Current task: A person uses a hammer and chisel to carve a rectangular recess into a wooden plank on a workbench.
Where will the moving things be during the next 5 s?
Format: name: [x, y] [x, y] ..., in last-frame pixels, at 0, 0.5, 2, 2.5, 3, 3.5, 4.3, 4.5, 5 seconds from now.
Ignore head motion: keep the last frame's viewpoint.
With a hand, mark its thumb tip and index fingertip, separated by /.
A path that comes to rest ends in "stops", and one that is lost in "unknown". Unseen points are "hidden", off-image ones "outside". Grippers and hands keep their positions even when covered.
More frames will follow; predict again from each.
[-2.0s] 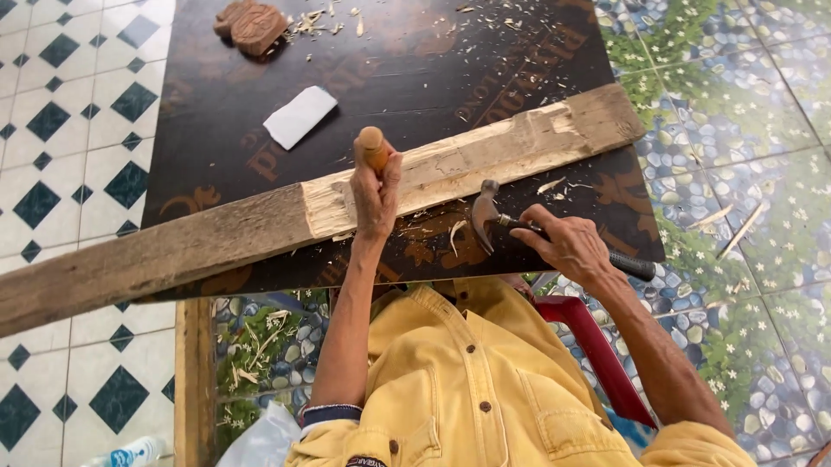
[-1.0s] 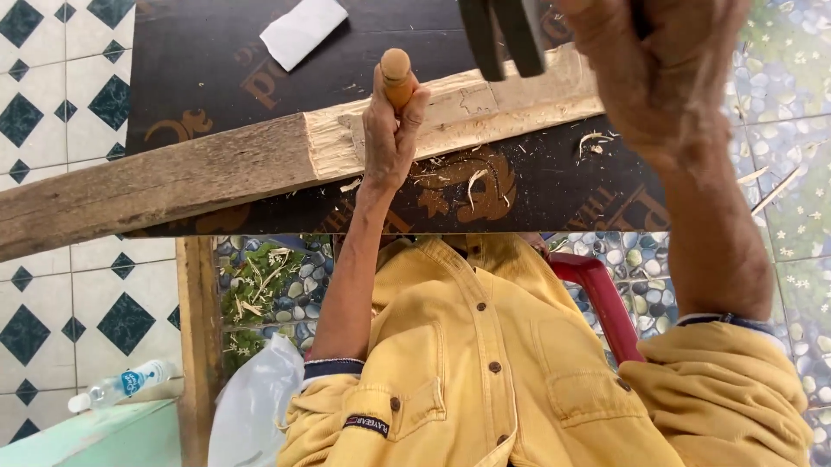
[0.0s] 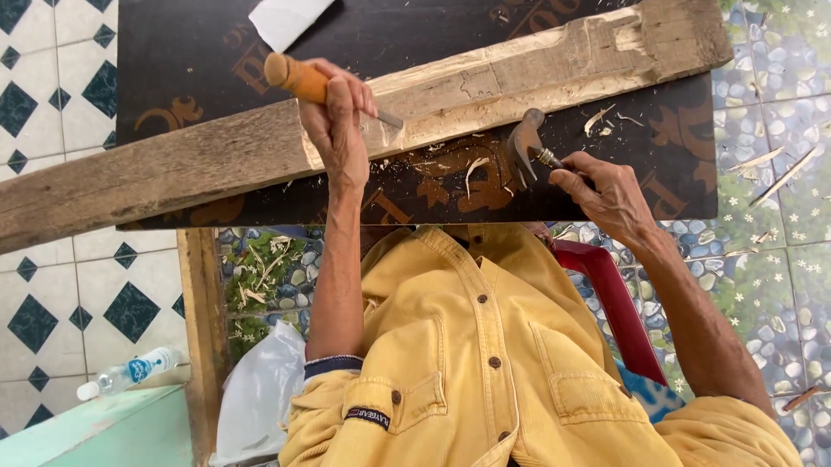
claw hammer with black grip: [571, 171] [568, 175] [549, 134] [572, 201] [575, 200] [534, 91] [575, 176] [584, 192] [581, 194]
chisel with orange wooden handle: [332, 92] [359, 89] [367, 83] [340, 86] [398, 90] [409, 93] [358, 76] [354, 80] [346, 86]
left hand: [339, 88]/[341, 78] [380, 86]/[376, 81] [386, 75]/[385, 75] [343, 73]/[348, 63] [424, 92]/[386, 46] [431, 89]/[403, 53] [378, 73]/[376, 62] [364, 75]/[366, 66] [345, 75]/[347, 75]
right hand: [557, 175]/[559, 182] [553, 179]/[553, 183] [540, 138]/[545, 144] [542, 193]/[550, 192] [538, 191]/[553, 186] [512, 92]/[525, 92] [553, 171]/[563, 169] [547, 188]/[562, 181] [542, 189]/[562, 176]

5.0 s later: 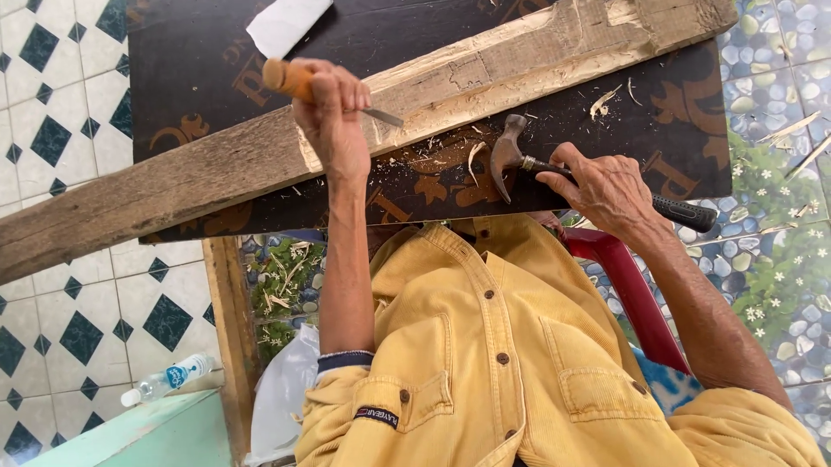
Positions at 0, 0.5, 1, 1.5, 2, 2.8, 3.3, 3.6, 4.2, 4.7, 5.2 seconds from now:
claw hammer with black grip: [584, 180] [583, 182] [586, 181] [584, 181] [584, 181] [582, 181] [582, 180] [584, 182] [584, 179] [581, 180] [585, 76]
chisel with orange wooden handle: [331, 93] [379, 83] [373, 70] [364, 67] [340, 79] [377, 75] [372, 79] [376, 83] [364, 81] [376, 88] [389, 99]
left hand: [328, 83]/[332, 83] [407, 83]/[396, 62] [398, 72]/[358, 45] [385, 69]/[353, 44] [343, 60]/[347, 61] [407, 55]/[401, 61] [404, 57]/[397, 66] [410, 58]/[401, 67] [395, 56]/[391, 64] [408, 65]/[399, 70] [423, 81]/[411, 85]
right hand: [543, 178]/[564, 163] [542, 178]/[562, 163] [542, 178]/[562, 162] [542, 178]/[562, 164] [542, 179]/[562, 163] [541, 178]/[561, 165] [542, 178]/[562, 164] [542, 178]/[562, 163] [541, 177]/[562, 162] [541, 177]/[562, 163] [565, 112]/[548, 77]

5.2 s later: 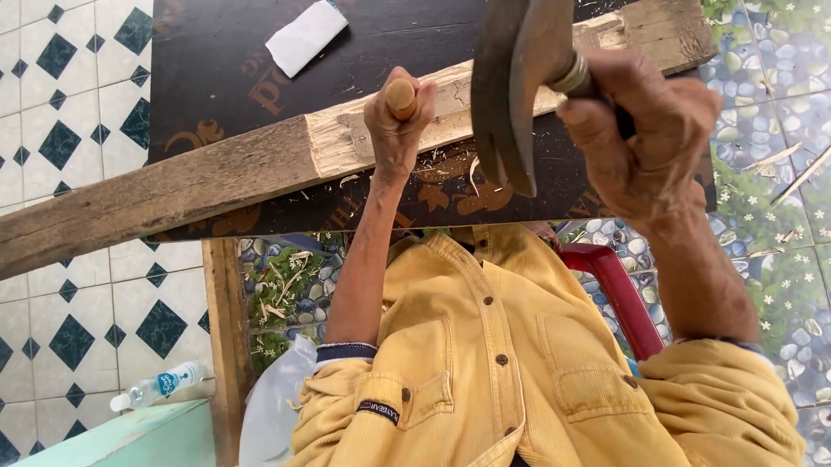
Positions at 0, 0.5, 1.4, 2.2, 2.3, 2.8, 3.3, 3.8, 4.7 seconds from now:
claw hammer with black grip: [584, 80] [510, 66] [497, 103] [576, 184] stops
chisel with orange wooden handle: [401, 106] [405, 109] [406, 110] [388, 71] [387, 71] [387, 75] [360, 81] [405, 93] [367, 69]
left hand: [433, 91]/[422, 94] [437, 95]/[426, 99] [427, 90]/[421, 86] [413, 52]/[408, 64] [413, 49]/[407, 66] [405, 41]/[400, 63] [357, 46]/[366, 75] [431, 73]/[420, 78] [379, 51]/[381, 56]
right hand: [566, 110]/[551, 83] [509, 86]/[504, 72] [473, 103]/[483, 107] [544, 177]/[555, 176] [542, 179]/[556, 175] [539, 184]/[555, 175] stops

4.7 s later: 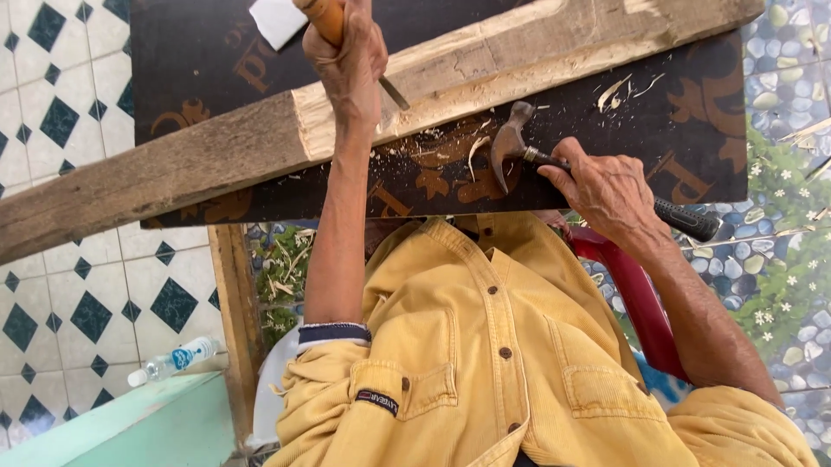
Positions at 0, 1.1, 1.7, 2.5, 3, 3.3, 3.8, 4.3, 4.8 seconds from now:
claw hammer with black grip: [584, 178] [584, 178] [581, 179] [581, 177] [581, 178] [583, 178] [499, 27] [501, 69] [589, 178]
chisel with orange wooden handle: [352, 48] [362, 73] [351, 70] [336, 78] [366, 75] [377, 68] [377, 70] [381, 65] [312, 80]
left hand: [363, 28]/[368, 32] [388, 59]/[377, 58] [379, 58]/[368, 56] [359, 63]/[346, 59] [396, 66]/[378, 52] [409, 63]/[377, 38] [408, 62]/[388, 37] [394, 57]/[379, 35] [312, 60]/[316, 68]
right hand: [545, 175]/[565, 163] [544, 172]/[566, 161] [543, 173]/[565, 161] [542, 173]/[565, 161] [543, 173]/[564, 161] [543, 173]/[563, 162] [505, 42]/[505, 47] [488, 73]/[496, 82] [556, 172]/[569, 165]

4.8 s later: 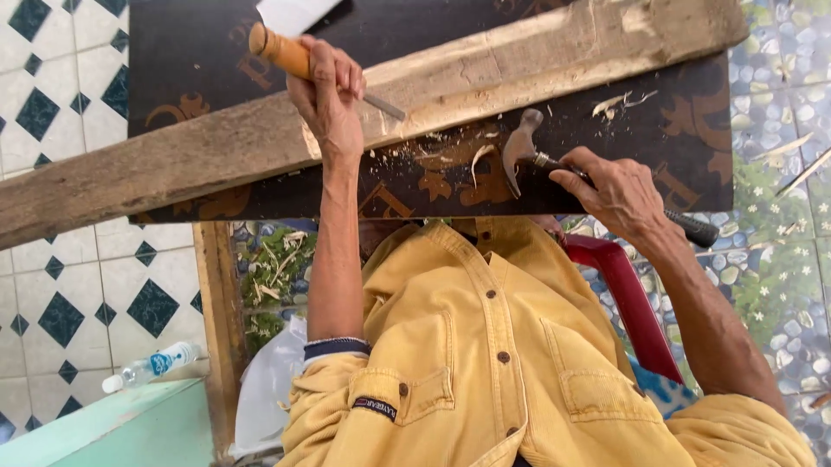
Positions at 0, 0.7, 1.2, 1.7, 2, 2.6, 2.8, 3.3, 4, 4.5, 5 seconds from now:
claw hammer with black grip: [587, 183] [589, 186] [588, 187] [589, 189] [589, 187] [592, 162] [593, 159] [583, 116] outside stops
chisel with orange wooden handle: [325, 74] [338, 63] [363, 63] [369, 46] [377, 56] [431, 175] [437, 203] [389, 188] [426, 201] [504, 127] [510, 105]
left hand: [327, 53]/[328, 61] [333, 42]/[341, 52] [384, 52]/[379, 40] [397, 36]/[393, 35] [392, 47]/[391, 37] [468, 183]/[471, 154] [480, 209]/[480, 182] [416, 194]/[398, 169] [441, 199]/[459, 181] [375, 125]/[353, 108] [309, 103]/[284, 73]
right hand: [556, 176]/[568, 169] [552, 179]/[567, 168] [548, 179]/[567, 168] [548, 180]/[566, 166] [547, 181]/[566, 168] [532, 170]/[540, 136] [517, 200]/[515, 147] [562, 118]/[573, 108] [452, 89]/[447, 80] [518, 149]/[515, 121] [528, 112]/[527, 92]

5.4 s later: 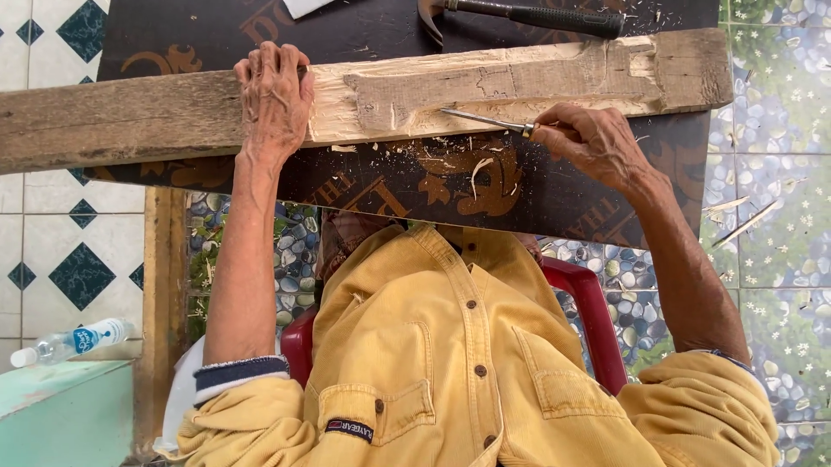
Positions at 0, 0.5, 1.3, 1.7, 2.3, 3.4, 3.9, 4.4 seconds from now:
chisel with orange wooden handle: [522, 128] [518, 107] [515, 128] [508, 145] [490, 159] [484, 164] [496, 164] [496, 164]
right hand: [539, 131]/[537, 127] [537, 115]/[540, 102] [531, 132]/[526, 120] [520, 156]/[519, 139] [500, 170]/[500, 153] [496, 180]/[498, 163] [458, 134]/[461, 130] [426, 122]/[429, 115]

